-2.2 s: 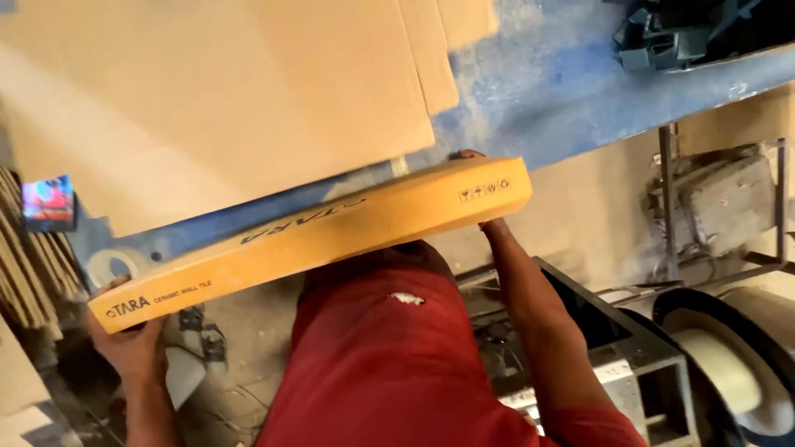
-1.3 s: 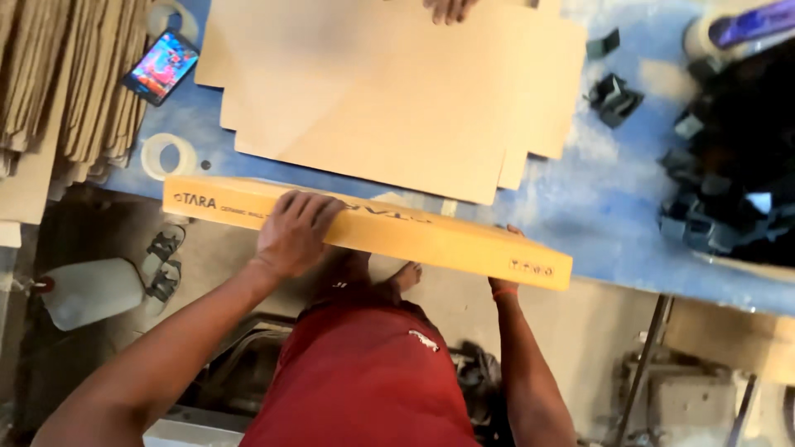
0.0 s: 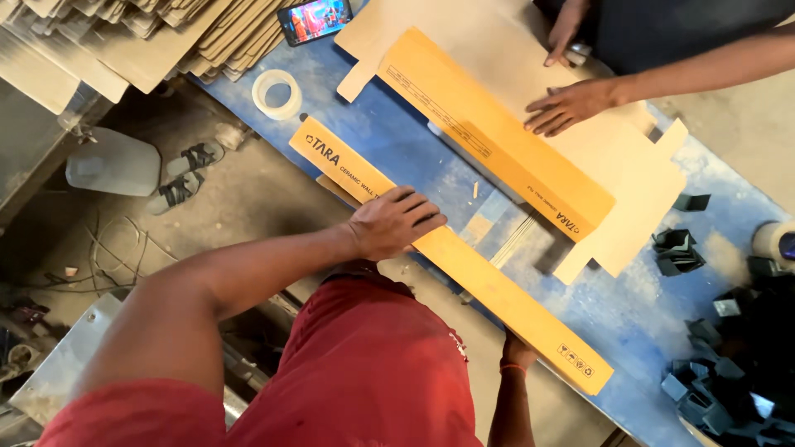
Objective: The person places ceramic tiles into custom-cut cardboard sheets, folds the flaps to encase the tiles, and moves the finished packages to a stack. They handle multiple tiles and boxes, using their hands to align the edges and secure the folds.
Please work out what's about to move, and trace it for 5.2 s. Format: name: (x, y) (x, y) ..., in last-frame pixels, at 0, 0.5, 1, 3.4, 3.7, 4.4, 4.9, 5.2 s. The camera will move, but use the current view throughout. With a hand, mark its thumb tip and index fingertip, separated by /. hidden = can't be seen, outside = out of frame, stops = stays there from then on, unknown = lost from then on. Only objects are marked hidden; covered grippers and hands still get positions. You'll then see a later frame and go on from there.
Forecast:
yellow cardboard tile box: (452, 256) (451, 254) (454, 249) (451, 272) (393, 357) outside outside outside
right hand: (510, 318)/(531, 317) (508, 317)/(530, 316) (502, 313)/(533, 307) (432, 373)/(464, 383) outside outside outside outside

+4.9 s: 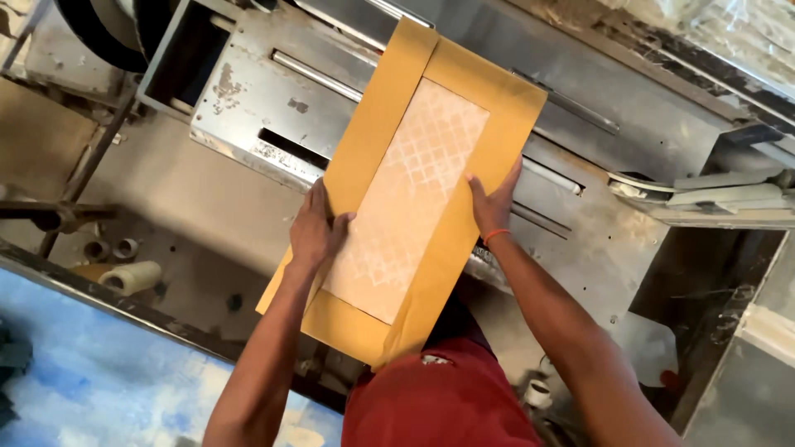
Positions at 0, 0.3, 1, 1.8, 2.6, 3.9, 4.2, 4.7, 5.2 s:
yellow cardboard tile box: (406, 201) (404, 204) (401, 209) (400, 209) (412, 170) hidden (356, 191) hidden hidden
left hand: (351, 215)/(316, 177) (351, 216)/(314, 178) (352, 218)/(313, 178) (343, 232)/(310, 190) (297, 253)/(290, 246) (338, 244)/(318, 237) (266, 355)/(261, 351) outside outside
right hand: (469, 177)/(520, 154) (469, 177)/(521, 156) (468, 179)/(519, 156) (471, 177)/(513, 157) (444, 223)/(490, 202) unknown

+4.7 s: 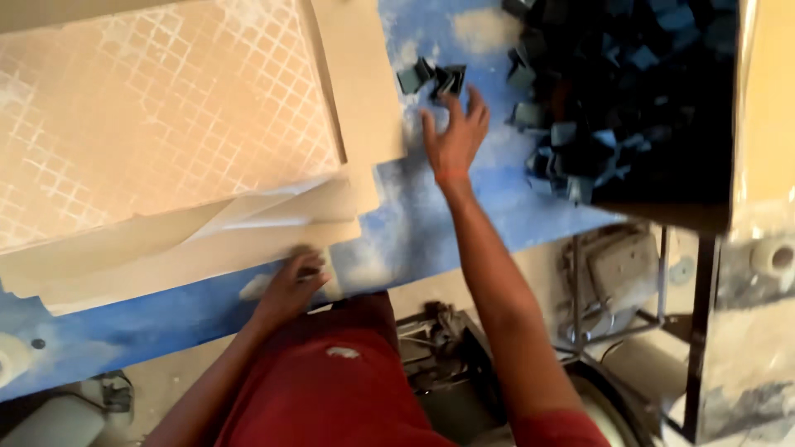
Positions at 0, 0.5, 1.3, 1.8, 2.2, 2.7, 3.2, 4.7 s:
yellow cardboard tile box: (155, 137) (155, 137) (155, 137) (155, 137) (155, 137) (147, 146) (149, 131) (184, 177)
dark plastic corner protector: (447, 82) (439, 82) (267, 303) outside (379, 199) (361, 173) hidden hidden
dark plastic corner protector: hidden hidden (214, 307) (60, 235) (37, 241) (29, 251) hidden hidden
left hand: (324, 279)/(317, 258) (336, 281)/(311, 241) (184, 309)/(206, 284) (45, 230)/(41, 226) (33, 240)/(29, 234) (18, 259)/(22, 251) (28, 249)/(8, 248) (66, 227)/(11, 247)
right hand: (422, 117)/(440, 102) (439, 90)/(440, 92) (254, 315)/(256, 298) outside/(260, 442) (376, 219)/(379, 207) (367, 174)/(363, 169) (369, 168)/(386, 167) (375, 209)/(349, 194)

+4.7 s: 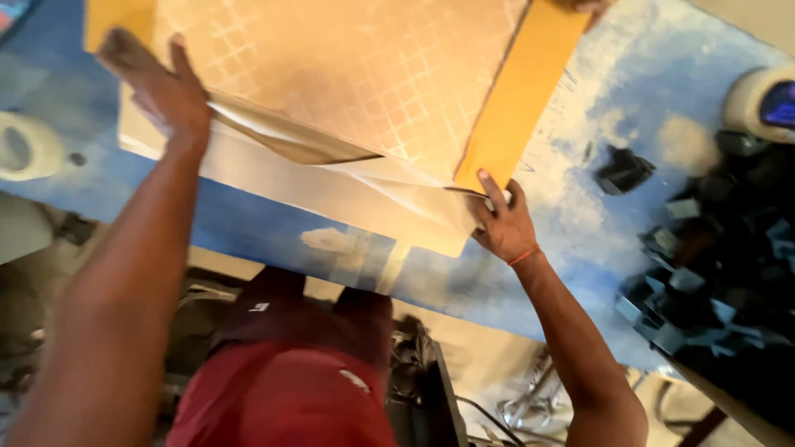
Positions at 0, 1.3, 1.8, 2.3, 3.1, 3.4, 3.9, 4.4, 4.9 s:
yellow cardboard tile box: (342, 81) (354, 28) (318, 132) (297, 350) outside outside outside outside outside
left hand: (178, 45)/(113, 28) outside outside (315, 142)/(324, 134) outside outside outside (352, 441)/(369, 412) outside
right hand: (480, 225)/(470, 197) (464, 157)/(503, 145) (414, 243)/(454, 236) outside outside outside outside outside outside

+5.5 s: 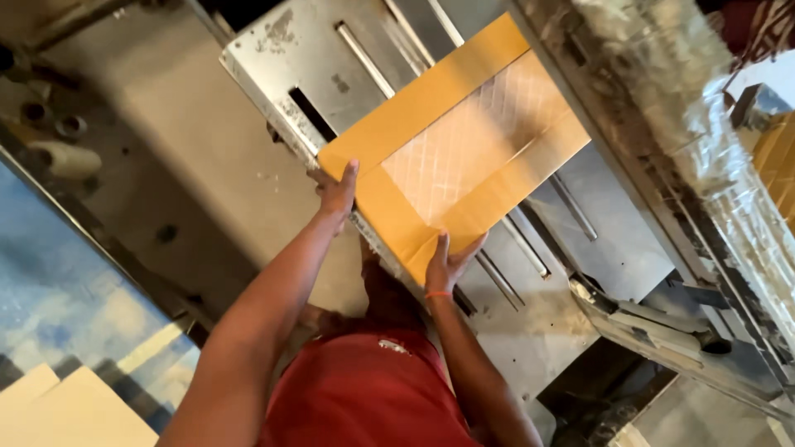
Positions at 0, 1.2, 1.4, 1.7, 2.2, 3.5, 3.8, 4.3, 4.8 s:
yellow cardboard tile box: (470, 143) (492, 118) (430, 115) hidden hidden hidden hidden hidden hidden
dark plastic corner protector: hidden hidden hidden outside outside (54, 372) outside outside outside
left hand: (355, 165)/(311, 175) (251, 297)/(252, 287) (219, 304)/(222, 291) (103, 307)/(111, 297) outside outside outside outside outside
right hand: (443, 232)/(488, 231) (482, 190)/(522, 199) (397, 184)/(425, 166) (104, 241)/(87, 218) outside (47, 369)/(53, 364) outside outside outside

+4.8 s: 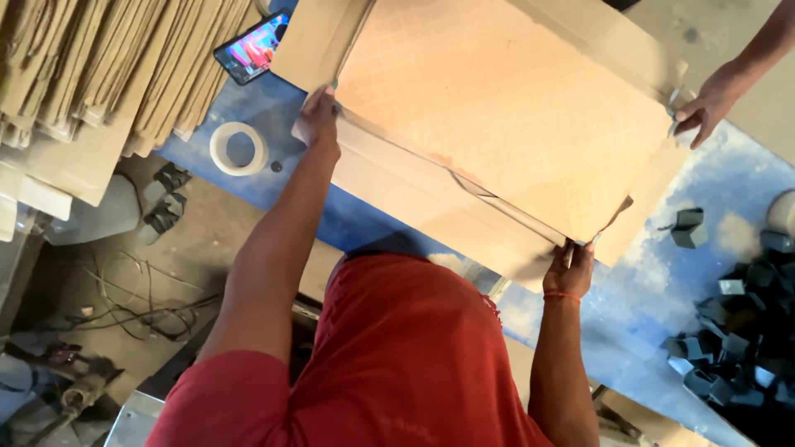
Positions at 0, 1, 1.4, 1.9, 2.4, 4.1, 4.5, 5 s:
yellow cardboard tile box: (491, 118) (486, 114) (473, 114) (491, 105) (499, 104) (394, 331) outside outside
left hand: (324, 91)/(325, 87) (328, 93)/(325, 85) (383, 99)/(320, 87) (397, 119)/(345, 85) (361, 116)/(357, 79) (458, 195)/(447, 194) (451, 406)/(449, 383) outside
right hand: (594, 249)/(589, 236) (575, 251)/(586, 247) (552, 245)/(570, 231) (550, 272)/(545, 244) (561, 226)/(585, 211) outside outside outside

